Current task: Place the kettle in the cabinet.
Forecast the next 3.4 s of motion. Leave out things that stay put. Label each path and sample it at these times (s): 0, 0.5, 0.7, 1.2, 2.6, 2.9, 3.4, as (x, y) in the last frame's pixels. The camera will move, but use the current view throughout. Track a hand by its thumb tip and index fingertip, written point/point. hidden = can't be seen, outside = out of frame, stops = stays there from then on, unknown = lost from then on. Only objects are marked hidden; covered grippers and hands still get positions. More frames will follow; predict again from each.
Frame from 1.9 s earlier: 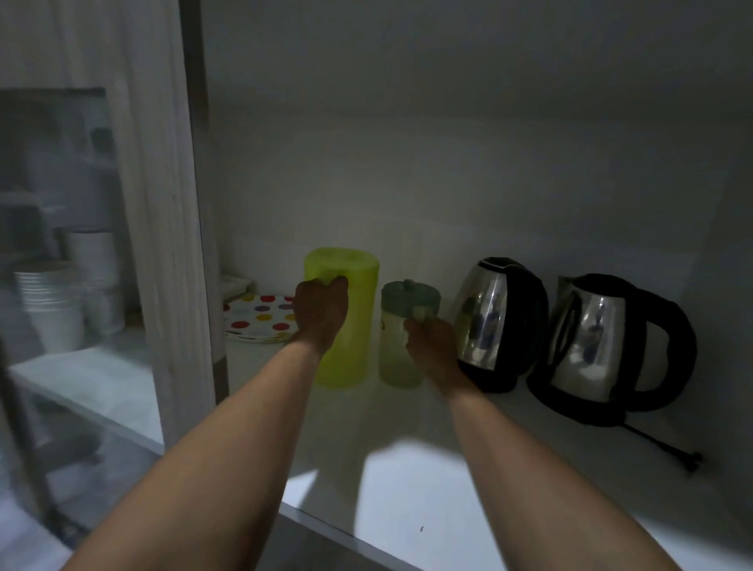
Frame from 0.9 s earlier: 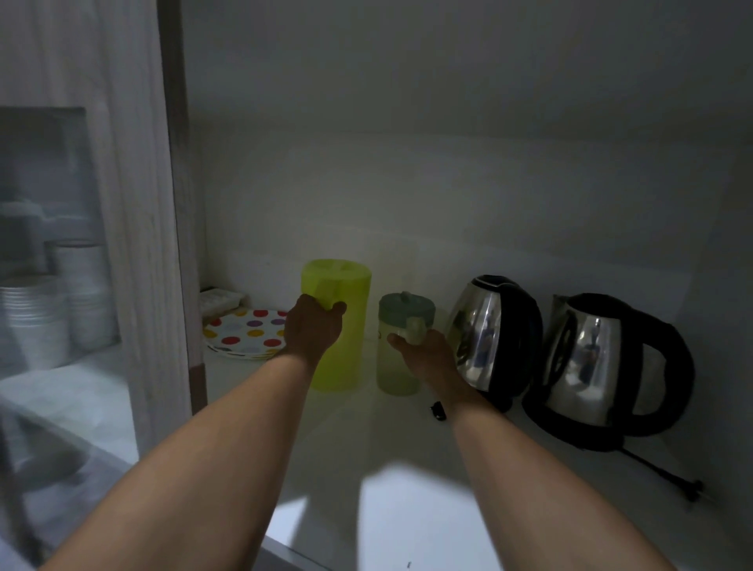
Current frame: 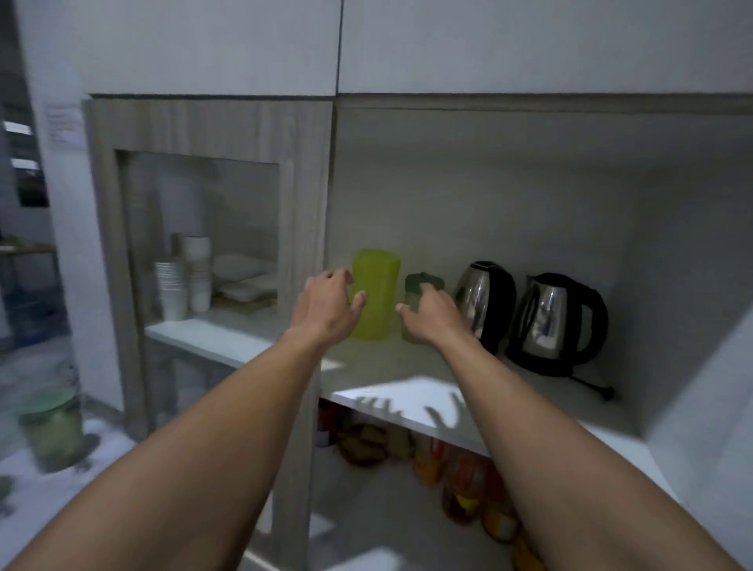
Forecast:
left hand: (364, 292)/(350, 285) (117, 339)/(103, 327) (4, 365)/outside outside outside outside outside
right hand: (399, 304)/(423, 292) (201, 332)/(241, 313) (105, 355)/(150, 332) outside outside outside outside

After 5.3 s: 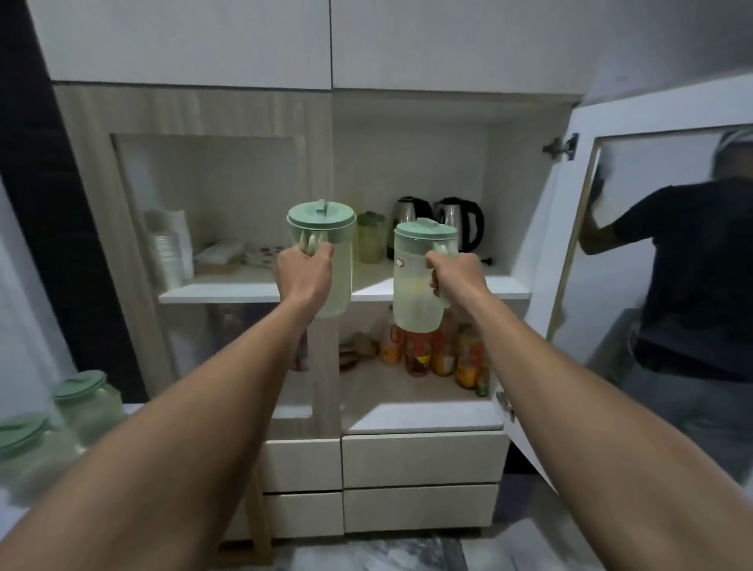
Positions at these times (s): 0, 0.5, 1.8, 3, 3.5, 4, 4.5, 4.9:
clear pitcher with green lid: (324, 259) (399, 237) (369, 239) stops
clear pitcher with green lid: (422, 274) (480, 249) (414, 240) (401, 242) stops
left hand: (326, 246)/(332, 260) (407, 224)/(410, 234) (373, 228)/(375, 239) (379, 230)/(354, 232) (383, 222)/(369, 218) (325, 232)/(306, 235) (197, 288)/(164, 286) (84, 351)/(46, 352)
right hand: (428, 263)/(429, 271) (489, 238)/(490, 242) (415, 229)/(416, 234) (400, 229)/(412, 236) (410, 217)/(422, 207) (363, 233)/(373, 213) (252, 280)/(258, 256) (155, 326)/(166, 301)

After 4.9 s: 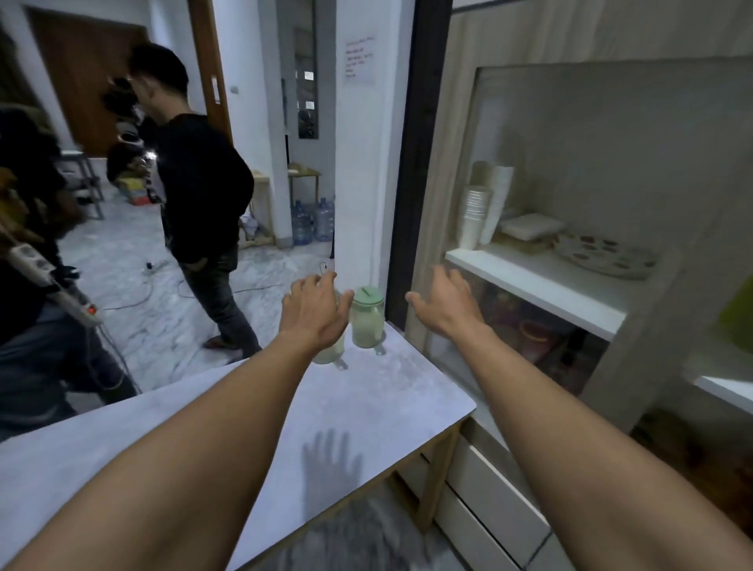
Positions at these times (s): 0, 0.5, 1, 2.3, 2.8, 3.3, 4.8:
clear pitcher with green lid: (328, 344) (328, 344) (328, 344) (313, 296) (331, 270) (384, 262) outside
clear pitcher with green lid: (367, 317) (367, 317) (367, 317) (375, 300) (416, 284) (539, 305) hidden
left hand: (348, 288)/(330, 274) (336, 318)/(324, 318) (349, 327)/(330, 333) (322, 303)/(324, 314) (340, 274)/(342, 289) (407, 252)/(408, 273) outside
right hand: (411, 292)/(436, 269) (381, 309)/(391, 296) (371, 318)/(384, 308) (377, 303)/(377, 307) (417, 284)/(416, 291) (542, 294)/(541, 313) unknown

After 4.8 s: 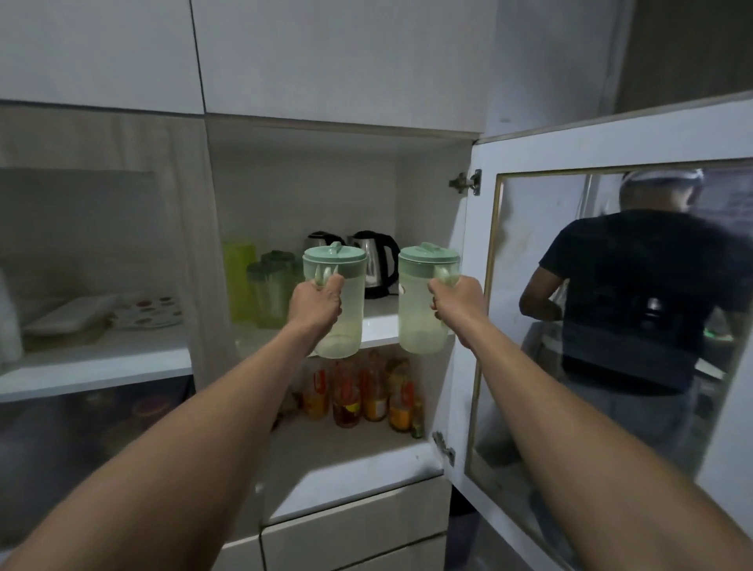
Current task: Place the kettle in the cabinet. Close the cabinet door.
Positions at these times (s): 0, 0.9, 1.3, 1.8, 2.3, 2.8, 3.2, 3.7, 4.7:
clear pitcher with green lid: (337, 300) (370, 280) (367, 277) stops
clear pitcher with green lid: (426, 299) (409, 279) (401, 276) stops
wood-framed glass cabinet door: (606, 353) (606, 353) (606, 353) (606, 353) (606, 353) (606, 353) (606, 353) (606, 353) (663, 281)
left hand: (339, 279)/(340, 295) (366, 267)/(368, 281) (367, 270)/(369, 281) (369, 265)/(362, 281) (375, 253)/(357, 256) (393, 225)/(384, 228) (492, 190)/(482, 189) (721, 110)/(706, 100) outside
right hand: (434, 285)/(433, 295) (410, 270)/(409, 276) (400, 274)/(399, 279) (395, 272)/(399, 278) (407, 253)/(422, 254) (434, 225)/(445, 216) (569, 182)/(582, 166) outside outside

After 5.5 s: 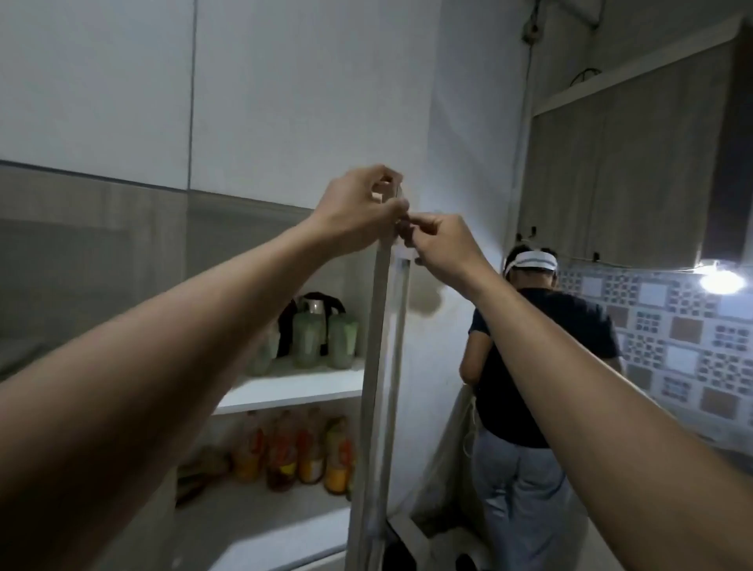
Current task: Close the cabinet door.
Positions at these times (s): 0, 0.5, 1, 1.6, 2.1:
wood-framed glass cabinet door: (379, 394) (311, 355) (306, 331) (309, 320) (315, 322)
left hand: (404, 198)/(398, 186) (248, 224)/(240, 171) (224, 246)/(227, 208) (248, 255)/(229, 226) (249, 251)/(231, 228)
right hand: (407, 227)/(389, 223) (285, 242)/(301, 212) (298, 259)/(310, 228) (296, 269)/(302, 235) (297, 269)/(304, 239)

